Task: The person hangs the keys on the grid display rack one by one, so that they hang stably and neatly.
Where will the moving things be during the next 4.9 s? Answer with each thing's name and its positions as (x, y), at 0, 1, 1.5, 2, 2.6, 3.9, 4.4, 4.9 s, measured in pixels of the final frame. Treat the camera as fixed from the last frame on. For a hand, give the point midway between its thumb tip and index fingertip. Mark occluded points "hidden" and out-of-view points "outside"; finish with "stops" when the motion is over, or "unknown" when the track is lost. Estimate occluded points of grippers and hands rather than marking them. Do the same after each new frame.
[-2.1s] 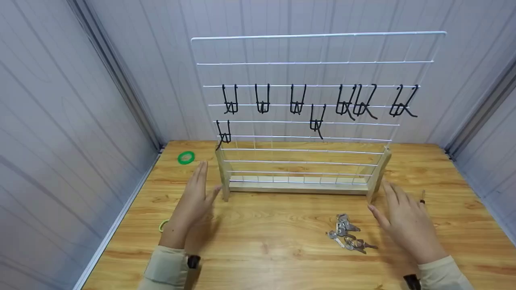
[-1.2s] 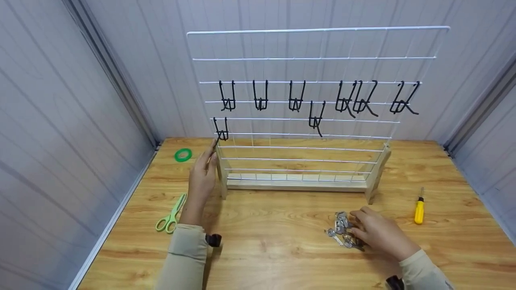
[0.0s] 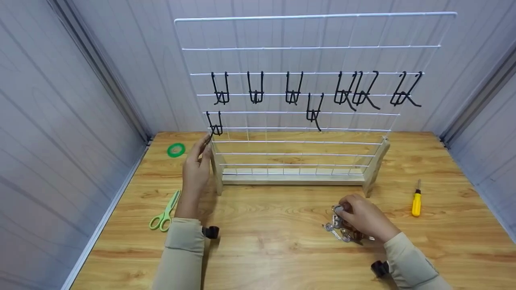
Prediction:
small metal key on a ring: (339, 212) (339, 214) (314, 210) (272, 199) (232, 168) (214, 151) (217, 138) (217, 138)
right hand: (336, 208) (338, 208) (308, 202) (266, 191) (232, 162) (208, 143) (220, 149) (265, 154)

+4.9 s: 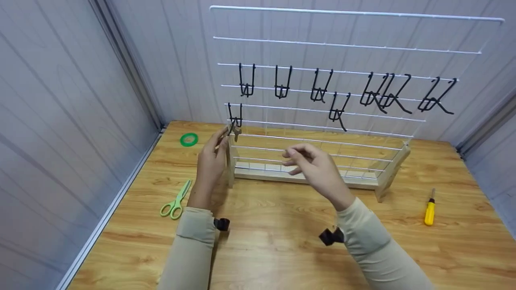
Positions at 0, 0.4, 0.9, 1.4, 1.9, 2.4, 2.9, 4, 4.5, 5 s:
small metal key on a ring: hidden hidden hidden hidden (349, 219) (350, 219) (348, 218) (326, 194) (295, 180) (275, 161)
right hand: (284, 150) (328, 162) (346, 193) (347, 213) (344, 215) (344, 215) (344, 216) (317, 189) (284, 172) (265, 151)

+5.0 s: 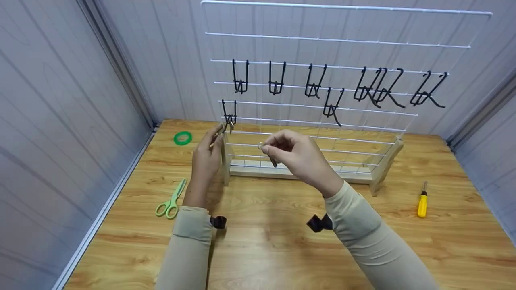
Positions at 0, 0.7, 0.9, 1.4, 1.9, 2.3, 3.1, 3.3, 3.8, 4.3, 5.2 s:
small metal key on a ring: (271, 158) (250, 126) (245, 121) (241, 109) (237, 102) (242, 94) stops
right hand: (260, 147) (243, 113) (238, 107) (235, 97) (240, 97) (257, 110) (333, 149) (345, 164) (343, 210) (343, 217) (345, 220)

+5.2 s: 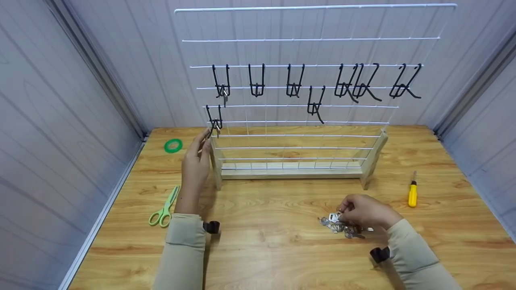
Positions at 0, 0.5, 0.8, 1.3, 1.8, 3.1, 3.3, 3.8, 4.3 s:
small metal key on a ring: hidden hidden hidden hidden (347, 217) (304, 188) (294, 179) (279, 158) (268, 138)
right hand: (338, 216) (338, 217) (338, 217) (339, 216) (337, 214) (298, 182) (288, 173) (274, 152) (265, 131)

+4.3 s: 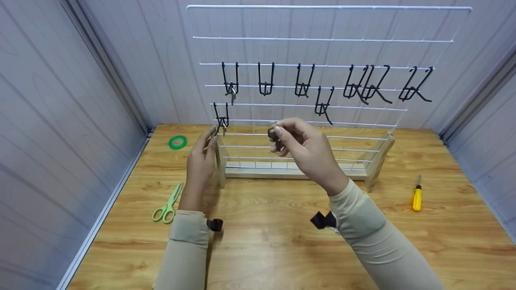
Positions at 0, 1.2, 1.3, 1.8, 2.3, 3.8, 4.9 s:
small metal key on a ring: (274, 136) (267, 109) (266, 109) (266, 109) (265, 101) stops
right hand: (272, 129) (265, 101) (265, 101) (265, 102) (269, 108) (329, 200) (333, 220)

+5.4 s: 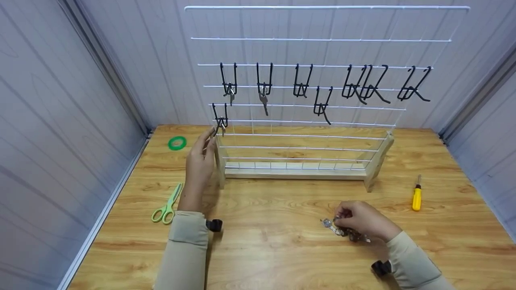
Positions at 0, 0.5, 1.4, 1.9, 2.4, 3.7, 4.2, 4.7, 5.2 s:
small metal key on a ring: (339, 220) (339, 213) (336, 203) (319, 187) (302, 162) (301, 109) (301, 109) (300, 106) (303, 105)
right hand: (332, 221) (333, 208) (326, 196) (313, 179) (300, 151) (306, 101) (306, 101) (306, 98) (318, 113)

